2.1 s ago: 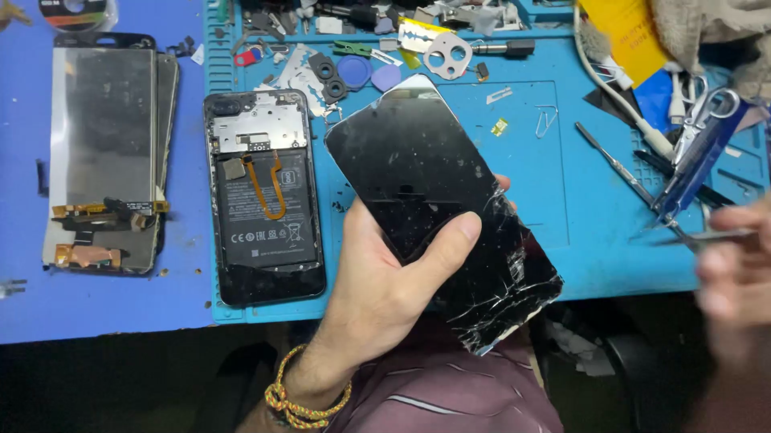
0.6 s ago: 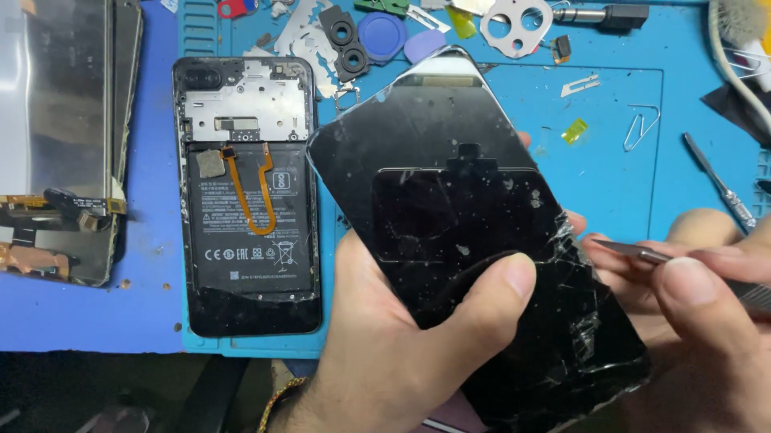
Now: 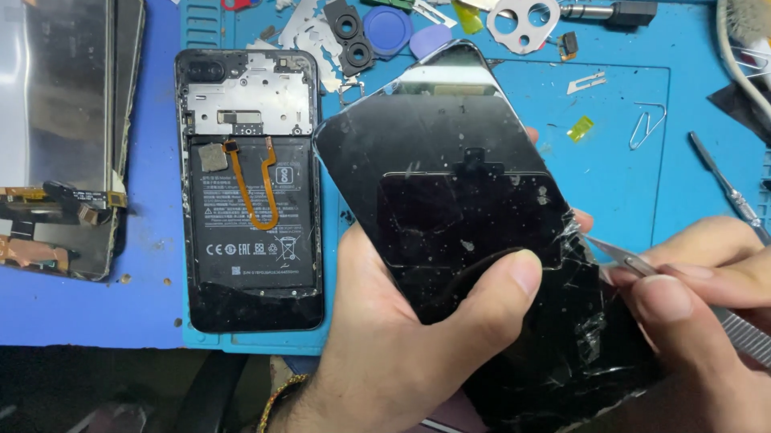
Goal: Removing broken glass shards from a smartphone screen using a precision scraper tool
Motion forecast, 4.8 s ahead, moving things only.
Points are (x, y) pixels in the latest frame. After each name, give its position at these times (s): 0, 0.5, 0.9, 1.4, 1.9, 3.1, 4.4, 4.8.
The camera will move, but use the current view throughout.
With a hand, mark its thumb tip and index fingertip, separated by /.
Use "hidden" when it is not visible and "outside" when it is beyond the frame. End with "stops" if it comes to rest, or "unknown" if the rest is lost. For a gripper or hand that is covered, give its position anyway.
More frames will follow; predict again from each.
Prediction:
cracked black phone screen: (485, 243) (485, 244) (487, 243) (493, 247) (499, 247) (498, 243) (498, 257) (493, 243)
metal scalpel with ribbed handle: (705, 307) (702, 302) (707, 301) (713, 303) (723, 307) (719, 300) (740, 282) (730, 283)
left hand: (533, 261)/(518, 162) (529, 260)/(509, 178) (535, 256)/(492, 200) (541, 262)/(535, 212) (545, 267)/(514, 205) (547, 271)/(521, 220) (539, 275)/(510, 199) (538, 265)/(495, 207)
right hand: (649, 287)/(678, 286) (649, 282)/(675, 290) (648, 274)/(690, 290) (651, 272)/(702, 294) (661, 278)/(701, 294) (651, 275)/(701, 288) (697, 254)/(723, 216) (692, 266)/(714, 250)

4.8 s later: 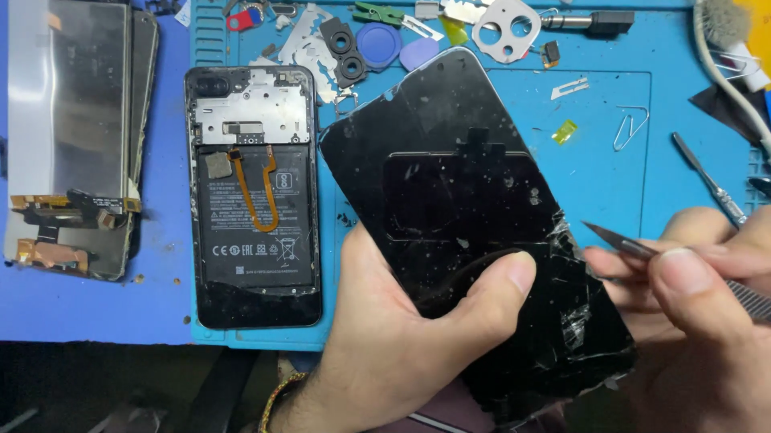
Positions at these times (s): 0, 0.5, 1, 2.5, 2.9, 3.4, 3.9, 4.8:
cracked black phone screen: (479, 241) (484, 240) (492, 251) (510, 284) (511, 274) (508, 276) (508, 272) (505, 266)
metal scalpel with ribbed handle: (711, 278) (692, 276) (693, 271) (755, 240) (746, 241) (741, 245) stops
left hand: (519, 260)/(483, 207) (535, 263)/(511, 215) (515, 264)/(504, 196) (539, 302)/(537, 210) (539, 295)/(537, 218) (538, 297)/(533, 218) (538, 294)/(527, 222) (538, 289)/(530, 224)
right hand: (675, 262)/(696, 247) (669, 262)/(685, 257) (658, 264)/(691, 253) (705, 235)/(701, 229) (702, 239)/(716, 231) (706, 244)/(722, 236) (709, 240)/(725, 235) (704, 235)/(733, 228)

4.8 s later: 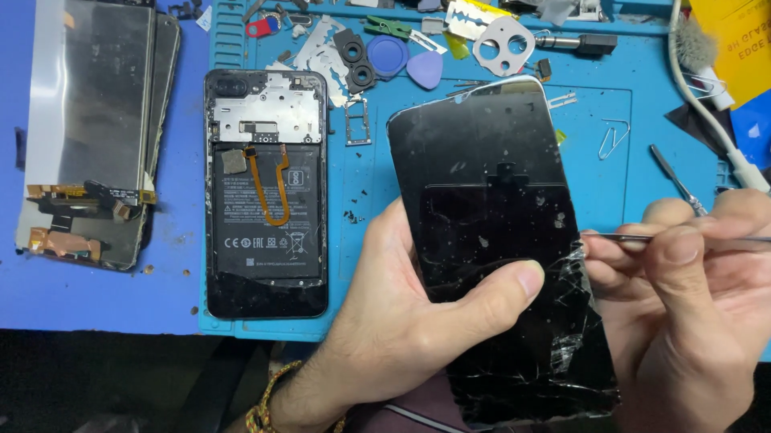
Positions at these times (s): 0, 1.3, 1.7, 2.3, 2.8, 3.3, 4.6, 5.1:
cracked black phone screen: (502, 253) (484, 252) (474, 261) (471, 260) (467, 257) (466, 256) (467, 245) (468, 240)
metal scalpel with ribbed handle: (705, 241) (691, 261) (674, 288) (671, 303) (664, 315) (686, 307) (674, 279) (670, 284)
left hand: (532, 271)/(523, 217) (521, 235)/(543, 195) (502, 238)/(521, 206) (500, 234)/(512, 204) (498, 230)/(510, 206) (494, 229)/(506, 193) (497, 236)/(502, 190) (500, 239)/(500, 191)
right hand: (674, 231)/(698, 226) (656, 239)/(686, 242) (635, 269)/(663, 275) (648, 279)/(679, 303) (629, 282)/(656, 302) (648, 270)/(652, 287) (646, 252)/(657, 267) (643, 265)/(655, 272)

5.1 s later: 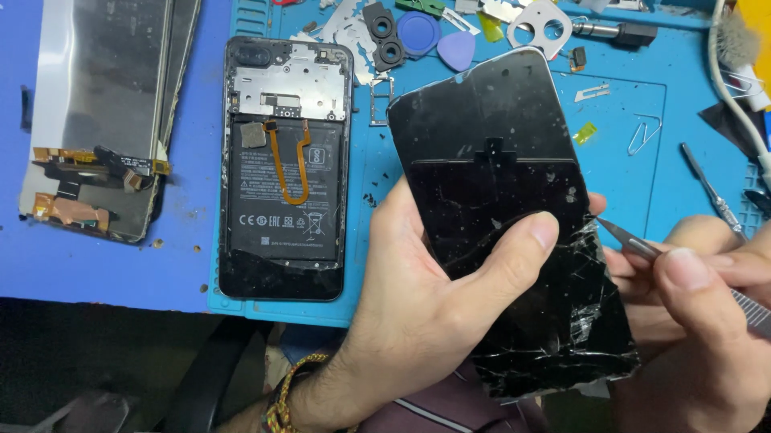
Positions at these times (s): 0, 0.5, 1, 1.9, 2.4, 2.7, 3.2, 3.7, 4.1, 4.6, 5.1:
metal scalpel with ribbed handle: (711, 284) (698, 308) (679, 319) (708, 300) (703, 287) (703, 288) (704, 292) (708, 289) (697, 288) (693, 291) (675, 309)
left hand: (553, 225)/(548, 176) (554, 225)/(545, 176) (552, 224)/(549, 176) (545, 215)/(546, 170) (546, 212)/(555, 178) (550, 217)/(554, 172) (551, 218)/(553, 176) (546, 214)/(549, 170) (544, 213)/(546, 164) (547, 213)/(542, 158) (536, 206)/(525, 157)
right hand: (683, 263)/(694, 271) (666, 284)/(697, 295) (645, 283)/(670, 310) (661, 249)/(679, 295) (669, 256)/(690, 282) (666, 263)/(694, 281) (669, 267)/(700, 289) (676, 266)/(701, 278) (659, 261)/(694, 270) (661, 269)/(688, 282) (646, 285)/(671, 295)

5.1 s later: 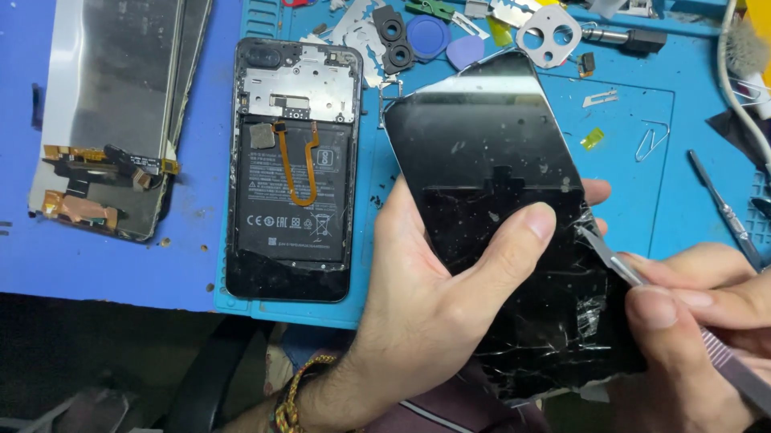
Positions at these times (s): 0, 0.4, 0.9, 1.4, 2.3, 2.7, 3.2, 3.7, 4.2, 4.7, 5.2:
cracked black phone screen: (514, 226) (509, 222) (510, 216) (526, 227) (513, 208) (512, 207) (512, 204) (520, 216) (530, 218) (529, 217) (528, 226)
metal scalpel with ribbed handle: (681, 315) (689, 300) (690, 300) (697, 288) (710, 288) (710, 286) (713, 289) (735, 285) (727, 289) stops
left hand: (545, 212)/(534, 163) (546, 212)/(534, 160) (546, 209)/(543, 167) (559, 229)/(550, 186) (549, 220)/(528, 179) (549, 218)/(525, 169) (553, 223)/(531, 184) (556, 224)/(527, 187) (566, 223)/(530, 173) (566, 224)/(529, 176) (564, 227)/(538, 189)
right hand: (652, 291)/(676, 301) (661, 271)/(695, 293) (660, 269)/(690, 293) (672, 253)/(702, 281) (680, 259)/(704, 281) (679, 260)/(701, 281) (682, 262)/(714, 281) (697, 251)/(725, 278) (671, 248)/(721, 277) (674, 250)/(720, 280) (664, 251)/(711, 279)

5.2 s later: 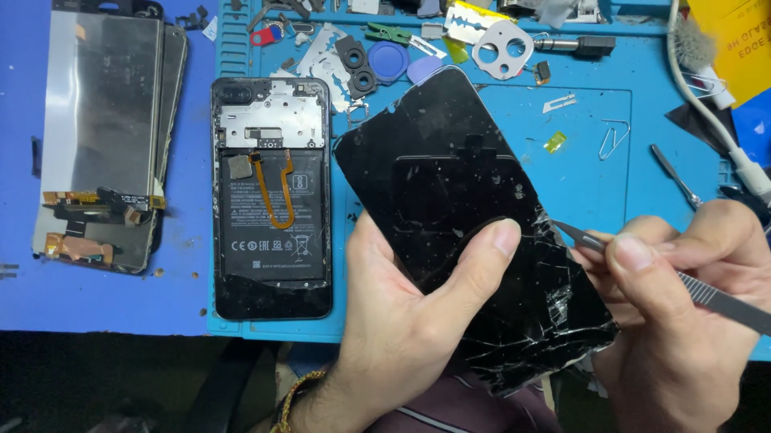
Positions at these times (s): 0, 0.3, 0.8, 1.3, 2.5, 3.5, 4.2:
metal scalpel with ribbed handle: (675, 279) (671, 279) (669, 281) (665, 284) (657, 309) (666, 294) (669, 291)
left hand: (505, 230)/(485, 195) (505, 234)/(493, 210) (508, 238)/(494, 208) (508, 238)/(493, 203) (501, 235)/(480, 189) (493, 232)/(462, 163) (500, 233)/(465, 177)
right hand: (619, 244)/(666, 268) (618, 248)/(661, 269) (615, 247)/(662, 274) (611, 251)/(660, 275) (583, 258)/(619, 293) (615, 252)/(662, 273) (618, 245)/(671, 279)

